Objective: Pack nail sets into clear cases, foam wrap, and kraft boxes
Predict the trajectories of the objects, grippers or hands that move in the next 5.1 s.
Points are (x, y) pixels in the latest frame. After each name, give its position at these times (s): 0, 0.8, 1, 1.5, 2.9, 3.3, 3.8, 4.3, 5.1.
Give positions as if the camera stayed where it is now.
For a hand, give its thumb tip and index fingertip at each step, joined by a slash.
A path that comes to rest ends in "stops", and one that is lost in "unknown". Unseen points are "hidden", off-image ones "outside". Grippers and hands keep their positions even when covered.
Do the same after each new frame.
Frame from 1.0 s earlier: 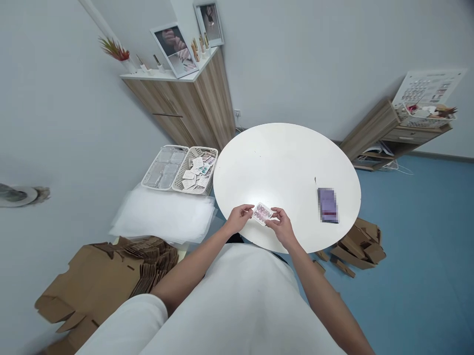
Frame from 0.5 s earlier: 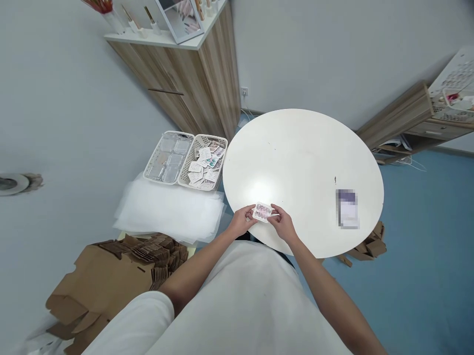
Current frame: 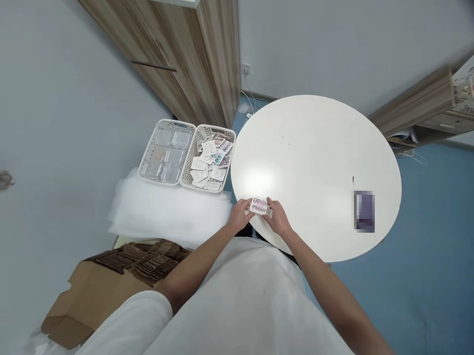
white card of pink press-on nails: (258, 206) (253, 195) (252, 194) (251, 185) (249, 179) stops
left hand: (253, 213)/(254, 200) (248, 213)/(249, 203) (249, 213)/(250, 202) (248, 203)/(248, 192) (243, 208)/(245, 198) (244, 242)/(242, 227) (205, 282)/(197, 257) (172, 251)/(168, 230) (157, 145)/(149, 136)
right hand: (264, 215)/(266, 197) (255, 215)/(256, 203) (253, 216)/(255, 202) (251, 204)/(253, 193) (266, 219)/(263, 205) (268, 239)/(261, 227) (221, 241)/(221, 233) (195, 221)/(197, 213) (174, 136)/(173, 125)

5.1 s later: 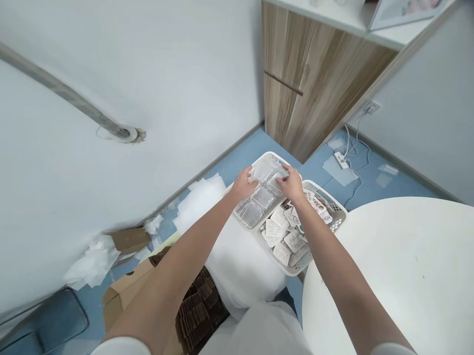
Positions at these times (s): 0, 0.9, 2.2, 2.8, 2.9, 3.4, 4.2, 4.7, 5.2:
clear hinged plastic case: (265, 174) (260, 187) outside outside outside outside outside outside outside
left hand: (258, 182)/(254, 167) (255, 181)/(249, 178) outside outside outside outside outside outside outside
right hand: (277, 179)/(281, 166) (269, 192)/(263, 187) outside outside outside outside outside outside outside

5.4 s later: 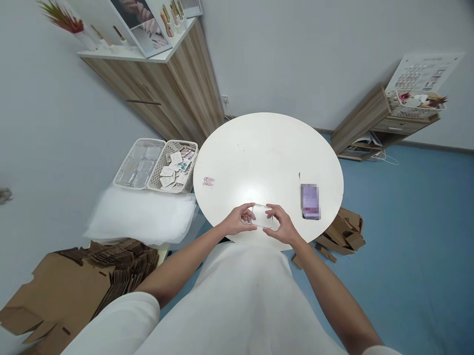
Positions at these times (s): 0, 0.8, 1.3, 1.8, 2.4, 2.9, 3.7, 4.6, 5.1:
clear hinged plastic case: (261, 215) (262, 216) (264, 211) (260, 211) (260, 209) (260, 204) (260, 199) stops
left hand: (257, 229)/(258, 205) (257, 224)/(256, 212) (256, 225)/(255, 218) (253, 221)/(252, 215) (253, 222)/(252, 213) (253, 219)/(251, 211) (240, 218)/(240, 212) (203, 194)/(203, 184) (203, 190)/(207, 178)
right hand: (266, 230)/(266, 215) (272, 222)/(271, 210) (277, 206)/(270, 204) (266, 225)/(267, 215) (264, 226)/(268, 216) (263, 222)/(264, 213) (264, 220)/(265, 218) (220, 201)/(223, 197) (213, 190)/(218, 180)

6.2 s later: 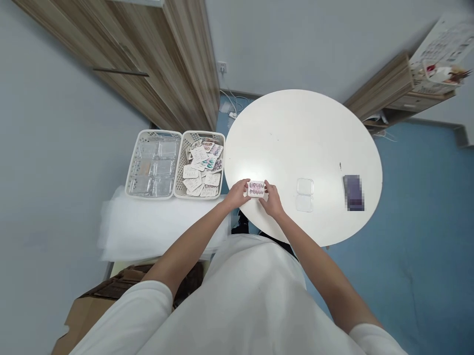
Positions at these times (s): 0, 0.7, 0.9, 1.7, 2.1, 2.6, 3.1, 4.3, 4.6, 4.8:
white card of pink press-on nails: (256, 188) (306, 214) (309, 211) (305, 202) (304, 202) (304, 202) (306, 207) (302, 232) stops
clear hinged plastic case: (304, 195) (304, 195) (304, 195) (304, 195) (304, 195) (304, 196) (305, 200) (303, 222) (303, 222) (302, 226)
left hand: (250, 197)/(251, 182) (298, 223)/(299, 206) (301, 220)/(301, 204) (296, 211)/(297, 196) (296, 211)/(298, 196) (296, 209)/(291, 198) (301, 209)/(293, 201) (294, 228)/(292, 222) stops
right hand: (261, 199)/(265, 181) (309, 223)/(310, 205) (312, 220)/(312, 203) (307, 211)/(306, 197) (307, 211)/(306, 197) (308, 213)/(308, 198) (311, 216)/(311, 201) (316, 220)/(309, 210) (316, 220)/(312, 212) (317, 223)/(313, 216)

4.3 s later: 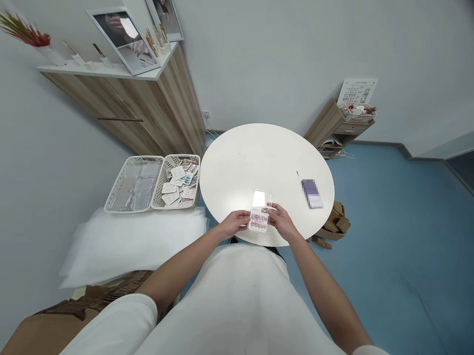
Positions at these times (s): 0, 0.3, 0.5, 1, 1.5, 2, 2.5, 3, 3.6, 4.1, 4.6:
white card of pink press-on nails: (258, 221) (258, 220) (260, 220) (259, 220) (266, 215) (278, 212) (272, 213) (249, 203) (215, 194) (213, 186) (212, 185)
clear hinged plastic case: (260, 213) (259, 213) (259, 216) (260, 220) (266, 215) (279, 212) (273, 212) (249, 202) (214, 193) (212, 185) (212, 184)
left hand: (252, 218)/(253, 216) (250, 218)/(252, 216) (251, 219)/(253, 216) (251, 219)/(254, 216) (261, 223)/(258, 210) (273, 220)/(270, 214) (265, 220)/(260, 211) (246, 213)/(241, 201) (215, 201)/(209, 192) (213, 199)/(206, 187) (213, 199)/(205, 187)
right hand: (270, 210)/(267, 205) (269, 210)/(269, 206) (270, 211)/(269, 208) (269, 217)/(267, 212) (276, 220)/(275, 212) (288, 217)/(287, 213) (281, 215)/(280, 209) (257, 205)/(257, 199) (219, 198)/(223, 190) (216, 193)/(220, 185) (216, 193)/(220, 184)

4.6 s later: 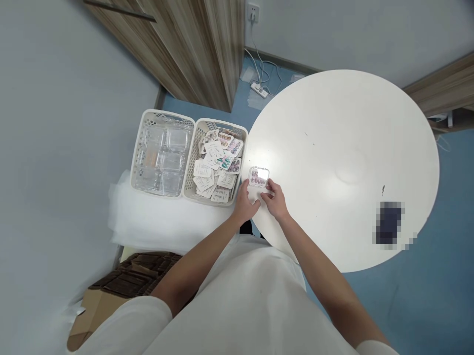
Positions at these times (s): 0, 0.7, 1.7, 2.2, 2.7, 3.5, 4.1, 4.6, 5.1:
white foam wrap sheet: hidden hidden (205, 217) (205, 217) (200, 218) (187, 222) (189, 227) (251, 227) (311, 225)
left hand: (257, 201)/(249, 179) (260, 225)/(252, 207) (217, 292)/(205, 264) (190, 263)/(180, 244) (185, 223)/(184, 215) (170, 229)/(180, 229) (191, 254)/(181, 240) (235, 251)/(221, 232) (291, 245)/(291, 226)
right hand: (263, 194)/(269, 178) (273, 232)/(274, 211) (233, 271)/(231, 253) (210, 251)/(212, 234) (189, 225)/(190, 206) (176, 231)/(173, 215) (196, 248)/(179, 239) (284, 287)/(284, 263) (341, 268)/(342, 249)

